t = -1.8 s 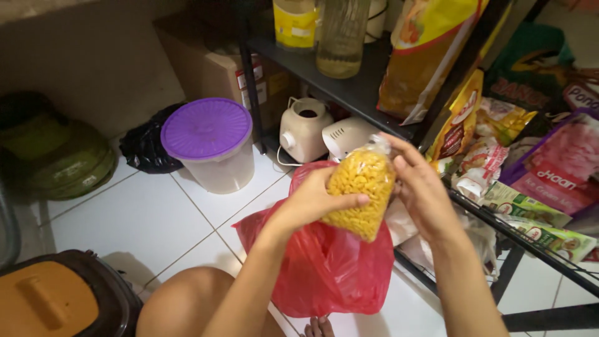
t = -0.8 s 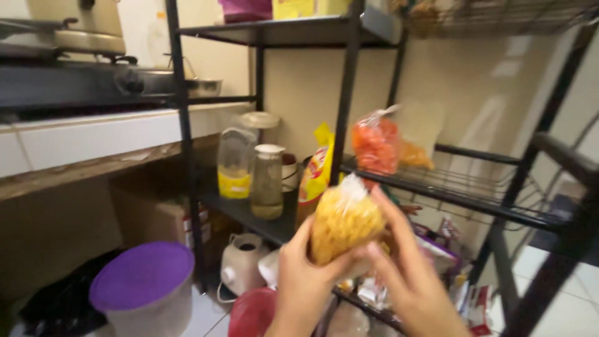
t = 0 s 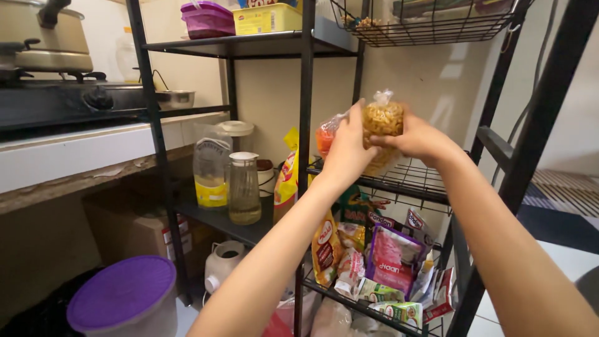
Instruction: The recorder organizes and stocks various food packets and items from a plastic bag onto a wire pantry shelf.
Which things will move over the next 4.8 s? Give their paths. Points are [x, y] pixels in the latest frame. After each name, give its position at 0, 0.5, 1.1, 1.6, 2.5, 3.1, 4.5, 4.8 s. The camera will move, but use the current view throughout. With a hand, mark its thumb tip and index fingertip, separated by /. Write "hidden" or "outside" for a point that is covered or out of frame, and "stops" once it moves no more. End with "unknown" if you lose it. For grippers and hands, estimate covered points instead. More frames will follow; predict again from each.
bag of yellow macaroni: [382, 129] [372, 144] [371, 154] [354, 185] stops
red plastic bag: [279, 326] [279, 326] [279, 326] [279, 326] outside outside outside outside
left hand: [376, 149]/[358, 96] [362, 174]/[376, 131] [368, 180]/[382, 141] outside outside outside outside outside
right hand: [372, 141]/[386, 108] [361, 162]/[389, 121] [382, 168]/[390, 148] outside outside outside outside outside

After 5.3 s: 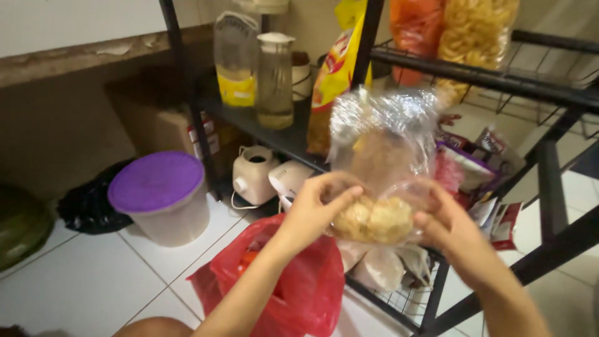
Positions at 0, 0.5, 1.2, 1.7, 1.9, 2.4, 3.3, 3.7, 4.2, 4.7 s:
clear bag of pale round crackers: [379, 183] [375, 205] [379, 235] [374, 243] [370, 243] [372, 242] [384, 224] [384, 237] [369, 222] [376, 222]
left hand: [359, 190]/[363, 189] [351, 200]/[363, 197] [357, 200]/[372, 193] [350, 205]/[366, 200] [341, 207]/[353, 205] [348, 205]/[346, 211] [371, 195]/[378, 191] [363, 212]/[375, 210] [346, 198]/[359, 199] [362, 199]/[363, 188]
right hand: [419, 206]/[411, 180] [395, 228]/[386, 220] [416, 213]/[402, 202] [408, 211]/[396, 203] [409, 222]/[397, 212] [409, 228]/[392, 223] [406, 207]/[403, 191] [422, 222]/[406, 214] [400, 206]/[390, 203] [401, 206]/[401, 179]

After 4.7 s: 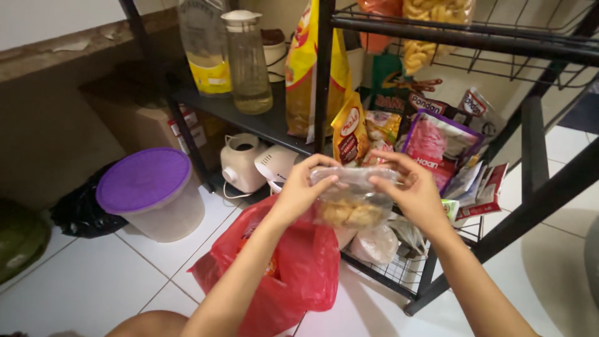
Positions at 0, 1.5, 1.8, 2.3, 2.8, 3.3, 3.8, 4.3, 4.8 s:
bag of yellow macaroni: [435, 17] [435, 17] [435, 17] [435, 17] [435, 17] [435, 17] [435, 17] outside outside
clear bag of pale round crackers: [352, 199] [346, 201] [357, 200] [360, 206] [426, 82] outside outside outside outside
left hand: [337, 178]/[338, 167] [333, 177]/[343, 178] [337, 175]/[347, 171] [340, 168]/[362, 171] [388, 92]/[400, 27] outside outside outside outside
right hand: [373, 182]/[373, 155] [375, 196]/[360, 184] [376, 187]/[370, 165] [382, 191]/[371, 177] [485, 73]/[497, 12] outside outside outside outside

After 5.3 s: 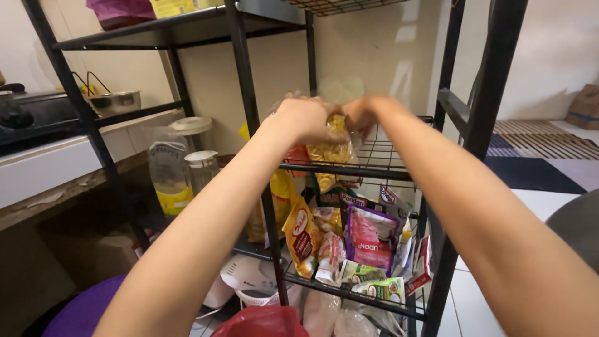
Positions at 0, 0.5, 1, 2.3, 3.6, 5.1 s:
bag of yellow macaroni: [332, 145] [329, 142] [333, 135] hidden hidden [314, 170]
red plastic bag: [260, 324] [260, 324] [260, 324] outside outside outside
left hand: [345, 146]/[338, 114] [343, 144]/[333, 110] [345, 147]/[338, 101] outside/[209, 336] outside outside/[292, 317]
right hand: [339, 141]/[330, 142] [347, 143]/[333, 142] [354, 146]/[350, 142] outside outside [309, 314]/[297, 292]

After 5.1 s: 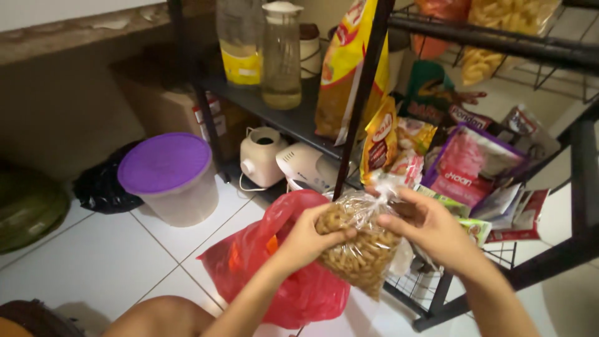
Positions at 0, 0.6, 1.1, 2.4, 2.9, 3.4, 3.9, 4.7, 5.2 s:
bag of brown macaroni: [360, 243] [373, 261] [376, 249] [356, 298] [349, 295] [357, 296] [358, 306] stops
left hand: [353, 233]/[357, 212] [364, 227]/[366, 227] [367, 220]/[368, 204] [357, 284]/[357, 283] [350, 281]/[351, 279] [360, 297]/[366, 284] [370, 282]/[369, 275] [367, 293]/[369, 285] [365, 296]/[374, 280]
right hand: [383, 214]/[370, 191] [382, 215]/[377, 215] [380, 224]/[378, 218] [365, 286]/[363, 286] [361, 285]/[359, 282] [360, 292]/[363, 287] [363, 295]/[363, 293] [373, 293]/[369, 291] [368, 293]/[370, 287]

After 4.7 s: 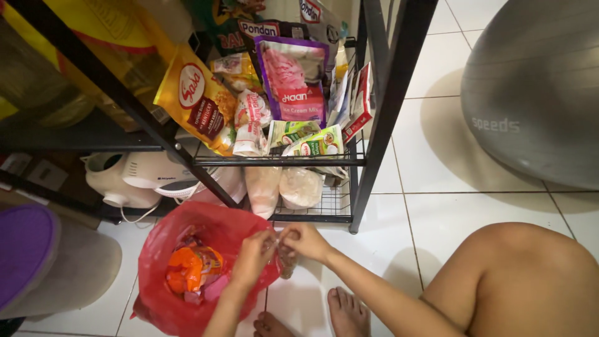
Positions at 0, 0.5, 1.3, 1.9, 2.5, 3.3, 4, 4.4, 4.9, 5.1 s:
bag of brown macaroni: [285, 257] [277, 261] [275, 255] [276, 260] [267, 251] [238, 255] [204, 299] [189, 313] [170, 240] [159, 205]
left hand: [275, 247]/[274, 239] [274, 251]/[274, 232] [268, 251]/[266, 236] [271, 252]/[266, 243] [283, 250]/[265, 225] [220, 207]/[249, 208] [213, 221]/[227, 241] [223, 259]/[224, 277] [150, 226]/[145, 212] [123, 195]/[111, 179]
right hand: [284, 240]/[281, 241] [277, 245]/[278, 239] [276, 238]/[277, 239] [278, 240]/[278, 239] [253, 222]/[250, 216] [211, 194]/[206, 191] [124, 165]/[124, 144] [242, 238]/[227, 231] [247, 200]/[241, 214] [257, 228]/[229, 224]

